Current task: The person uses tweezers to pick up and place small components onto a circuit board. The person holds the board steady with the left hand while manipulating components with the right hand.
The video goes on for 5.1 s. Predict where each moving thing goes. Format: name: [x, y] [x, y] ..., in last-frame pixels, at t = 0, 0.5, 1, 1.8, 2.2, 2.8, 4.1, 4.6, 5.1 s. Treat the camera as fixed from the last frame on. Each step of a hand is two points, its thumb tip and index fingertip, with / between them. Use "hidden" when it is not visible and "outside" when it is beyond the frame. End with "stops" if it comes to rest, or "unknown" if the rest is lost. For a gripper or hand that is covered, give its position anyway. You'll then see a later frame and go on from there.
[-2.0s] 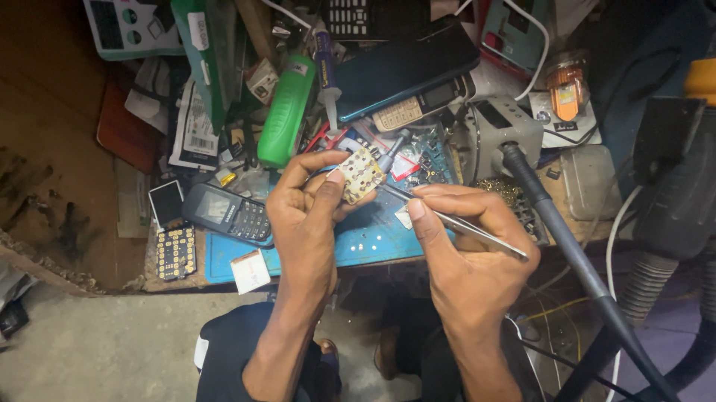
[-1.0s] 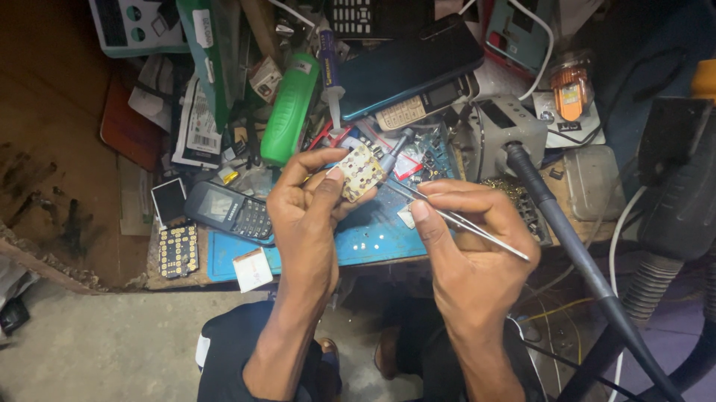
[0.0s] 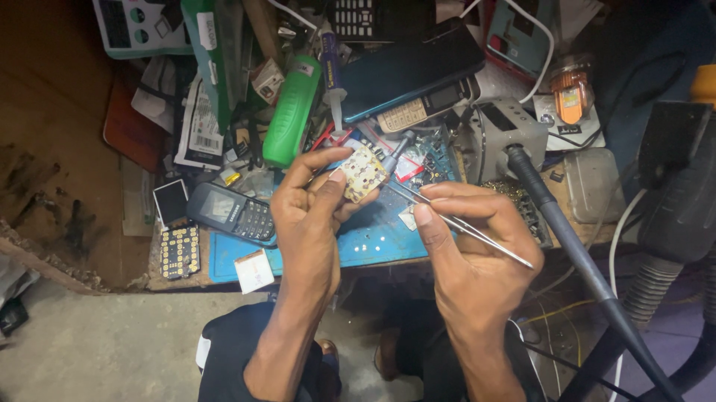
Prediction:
metal tweezers: [459, 224] [455, 226] [455, 226] [458, 226] [459, 227] [460, 227] [443, 238] [439, 241] [451, 235]
left hand: [339, 172]/[349, 152] [342, 174]/[352, 154] [344, 174]/[352, 155] [342, 174]/[350, 155] [348, 175]/[357, 158] [346, 174]/[355, 157] [370, 187]/[359, 159] [367, 186]/[354, 161] [361, 183]/[357, 159]
right hand: [421, 211]/[439, 205] [417, 212]/[432, 205] [417, 210]/[433, 203] [421, 209]/[434, 205] [420, 211]/[435, 204] [423, 209]/[437, 204] [407, 221]/[420, 216] [402, 226]/[419, 221] [415, 222]/[430, 212]

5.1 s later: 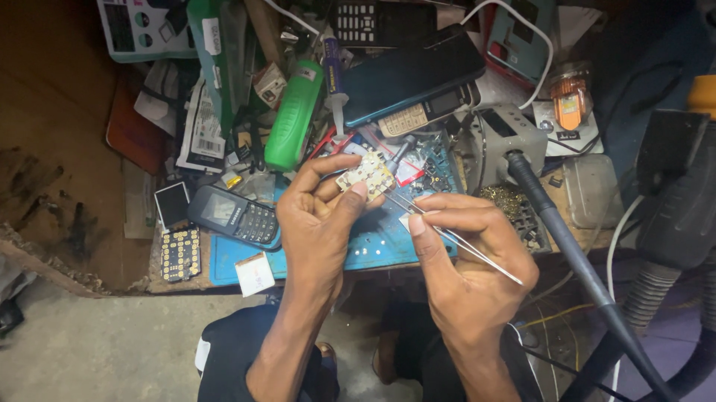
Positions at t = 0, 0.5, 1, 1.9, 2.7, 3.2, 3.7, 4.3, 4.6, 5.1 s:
metal tweezers: [453, 237] [454, 233] [454, 229] [457, 224] [468, 221] [473, 220] [474, 220] [473, 226] [463, 235] [462, 236]
right hand: [418, 223]/[432, 213] [419, 221]/[433, 214] [419, 215]/[435, 211] [423, 215]/[444, 210] [434, 207]/[452, 203] [441, 203]/[458, 202] [442, 203]/[462, 201] [436, 209]/[457, 208] [428, 213]/[446, 214] [426, 215]/[445, 216]

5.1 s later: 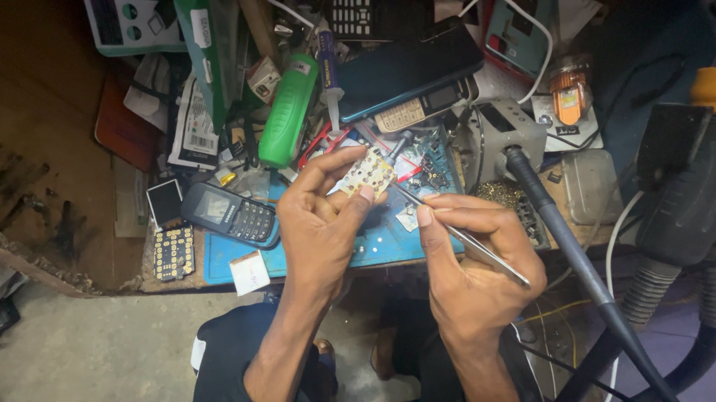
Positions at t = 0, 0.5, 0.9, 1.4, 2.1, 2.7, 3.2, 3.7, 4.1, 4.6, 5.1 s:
metal tweezers: [461, 236] [464, 236] [466, 237] [473, 239] [469, 236] [463, 236] [462, 234] [463, 217] [456, 208] [459, 207] [454, 210]
left hand: [372, 188]/[363, 151] [373, 189]/[364, 151] [374, 190]/[365, 152] [375, 190]/[366, 152] [377, 191]/[366, 153] [377, 190]/[367, 151] [378, 190]/[369, 152] [369, 183]/[361, 147] [368, 181]/[358, 143] [366, 180]/[354, 142] [367, 178]/[349, 136]
right hand: [425, 214]/[444, 215] [427, 213]/[443, 215] [429, 212]/[445, 214] [434, 212]/[454, 213] [430, 213]/[449, 211] [426, 213]/[441, 212] [425, 209]/[442, 209] [432, 199]/[449, 194] [433, 200]/[443, 193] [435, 196]/[444, 184] [419, 198]/[429, 190]

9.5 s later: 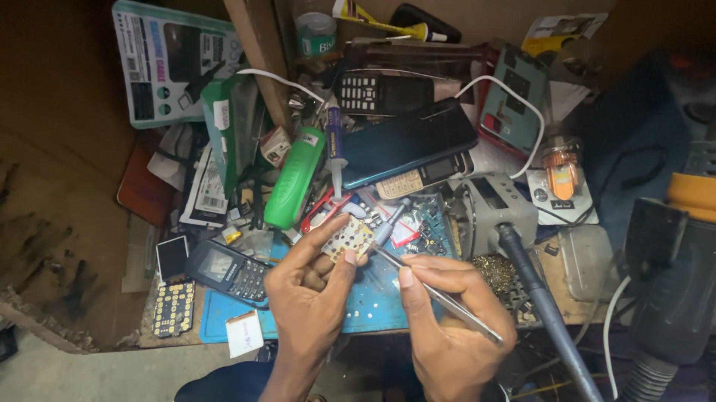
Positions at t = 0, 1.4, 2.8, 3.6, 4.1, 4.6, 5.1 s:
small white and gold keypad circuit board: [349, 240] [348, 240] [348, 242] [343, 247] [345, 250] [342, 253] [337, 259]
metal tweezers: [436, 294] [436, 294] [435, 296] [447, 307] [457, 306] [447, 304] [418, 317]
left hand: [353, 254]/[345, 216] [352, 254]/[344, 216] [352, 255]/[344, 217] [346, 260]/[339, 221] [349, 265]/[337, 221] [329, 263]/[331, 224] [323, 264]/[329, 232]
right hand: [405, 277]/[415, 274] [404, 277]/[413, 274] [402, 277]/[412, 274] [414, 286]/[427, 285] [419, 287]/[432, 286] [410, 299]/[414, 292] [389, 328]/[385, 314]

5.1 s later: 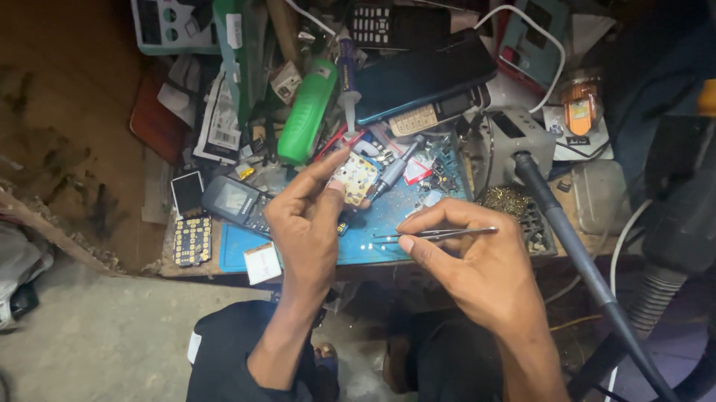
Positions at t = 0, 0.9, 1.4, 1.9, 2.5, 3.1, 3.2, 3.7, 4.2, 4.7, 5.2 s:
metal tweezers: [436, 234] [432, 240] [432, 239] [436, 236] [435, 238] [436, 235] [439, 233] [450, 224] [456, 213] [469, 220] [476, 259]
left hand: [340, 183]/[346, 151] [340, 185]/[344, 152] [340, 184]/[344, 151] [341, 184]/[345, 152] [341, 186]/[345, 153] [341, 184]/[345, 152] [341, 185]/[345, 153] [339, 185]/[345, 154] [343, 191]/[351, 160] [345, 192]/[353, 162] [351, 194]/[359, 165]
right hand: [407, 245]/[403, 232] [405, 250]/[403, 242] [406, 249]/[404, 241] [408, 245]/[408, 235] [405, 247]/[404, 238] [411, 243]/[410, 235] [408, 239]/[409, 231] [418, 219]/[420, 213] [438, 203]/[442, 201] [433, 214]/[439, 211] [445, 249]/[455, 237]

